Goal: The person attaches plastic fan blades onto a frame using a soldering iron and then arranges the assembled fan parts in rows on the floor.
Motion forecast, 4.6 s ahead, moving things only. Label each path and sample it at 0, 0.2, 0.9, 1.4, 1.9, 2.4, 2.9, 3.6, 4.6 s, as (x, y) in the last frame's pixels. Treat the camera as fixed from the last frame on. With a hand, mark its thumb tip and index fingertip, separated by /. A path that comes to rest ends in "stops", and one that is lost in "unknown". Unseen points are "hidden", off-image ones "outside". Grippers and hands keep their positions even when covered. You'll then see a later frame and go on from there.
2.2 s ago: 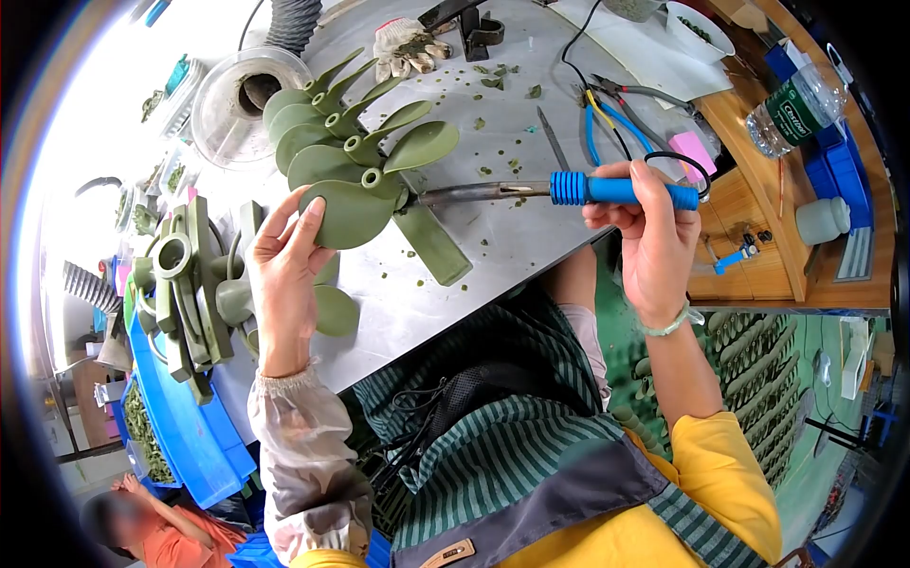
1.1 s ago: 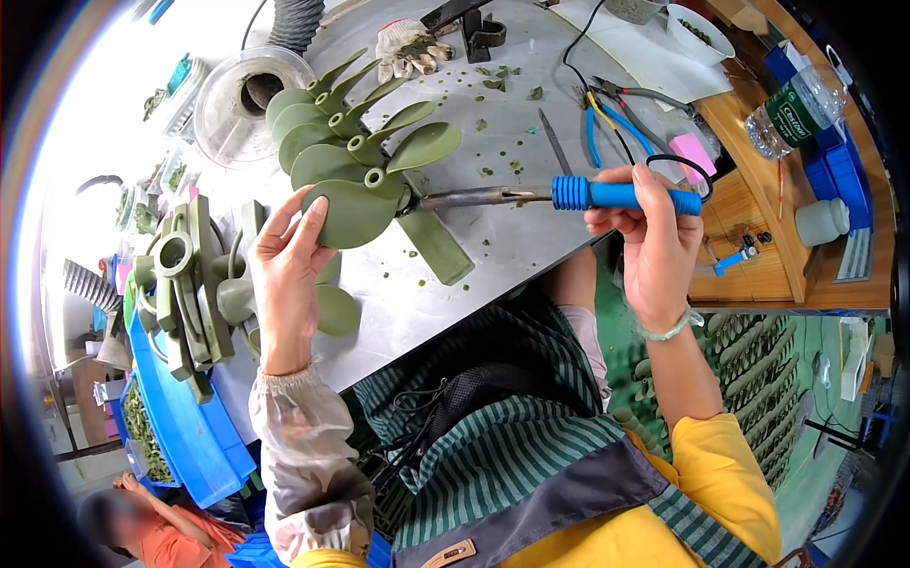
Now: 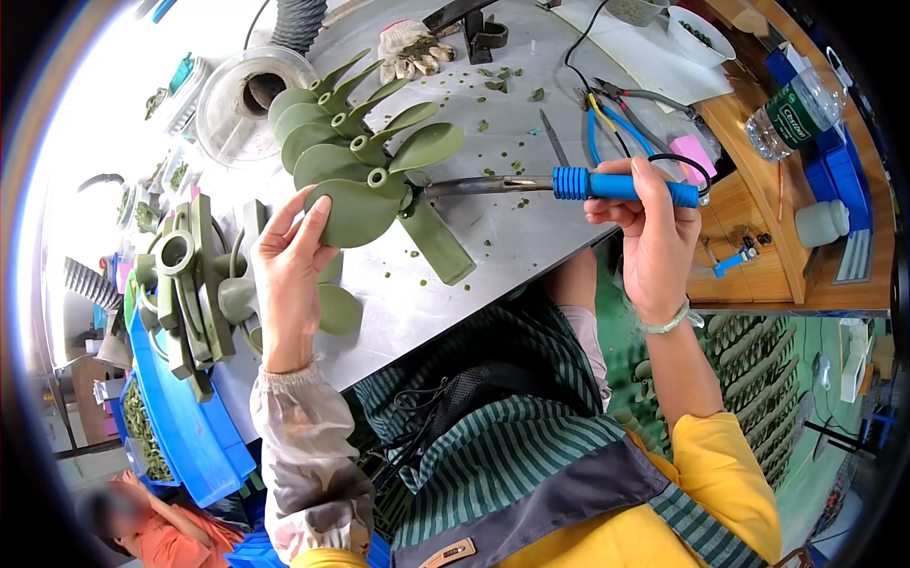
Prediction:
blue-handled soldering iron: (549, 183) (558, 180) (588, 198) (589, 208) (595, 217) (597, 243) (591, 230) (590, 238) (592, 243)
green plastic fan blade: (324, 300) (324, 300) (324, 300) (301, 308) (283, 301) (405, 233) (409, 219) hidden (405, 220)
left hand: (319, 206)/(322, 189) (321, 206)/(322, 188) (257, 228)/(263, 215) (266, 340)/(256, 324) (233, 351)/(226, 327) (339, 261)/(340, 240) (347, 245)/(346, 228) unknown
right hand: (647, 164)/(607, 171) (659, 162)/(620, 169) (715, 182)/(683, 183) (723, 188)/(688, 193) (727, 204)/(691, 201) (712, 228)/(676, 232) (691, 216)/(653, 221) stops

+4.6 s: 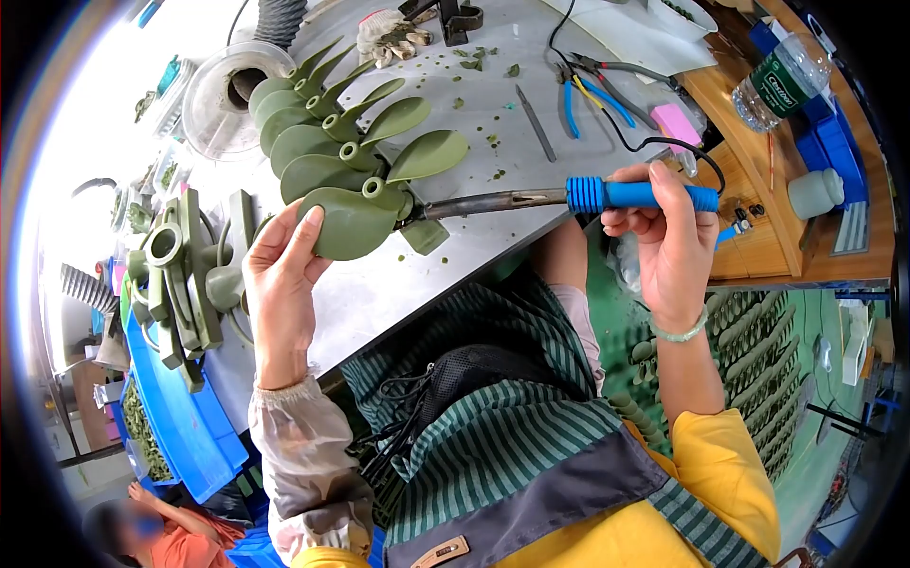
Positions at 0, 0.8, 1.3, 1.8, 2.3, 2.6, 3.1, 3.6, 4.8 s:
blue-handled soldering iron: (559, 196) (557, 190) (561, 187) (555, 178) (559, 191) (562, 196) (562, 182) (590, 179) outside
green plastic fan blade: (374, 190) (374, 190) (375, 190) (375, 191) (375, 191) (375, 191) (380, 191) (381, 191) (399, 225)
right hand: (664, 168)/(627, 176) (661, 166)/(624, 172) (665, 164)/(626, 173) (658, 157)/(619, 164) (664, 165)/(626, 170) (665, 171)/(629, 176) (666, 163)/(627, 169) (707, 164)/(670, 168) outside

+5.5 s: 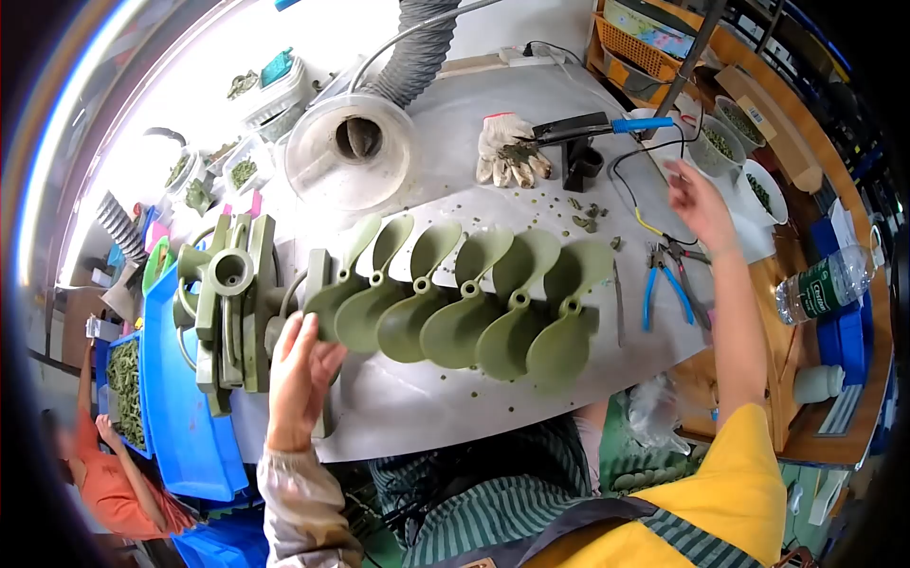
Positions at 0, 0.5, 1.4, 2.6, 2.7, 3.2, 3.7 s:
green plastic fan blade: (572, 307) (556, 246) (521, 212) hidden hidden hidden (715, 472)
green frame with row of fan blades: (455, 298) (447, 308) (434, 284) (525, 322) (537, 317) (547, 401) outside
left hand: (308, 322)/(318, 307) (367, 378)/(356, 338) (381, 362)/(384, 354) (543, 464)/(560, 436) (553, 469)/(569, 443) (576, 506)/(587, 483) outside
right hand: (683, 163)/(669, 168) (687, 371)/(669, 374) (479, 464)/(469, 453) (451, 381)/(488, 353) (462, 368)/(498, 342) (496, 422)/(511, 390) outside

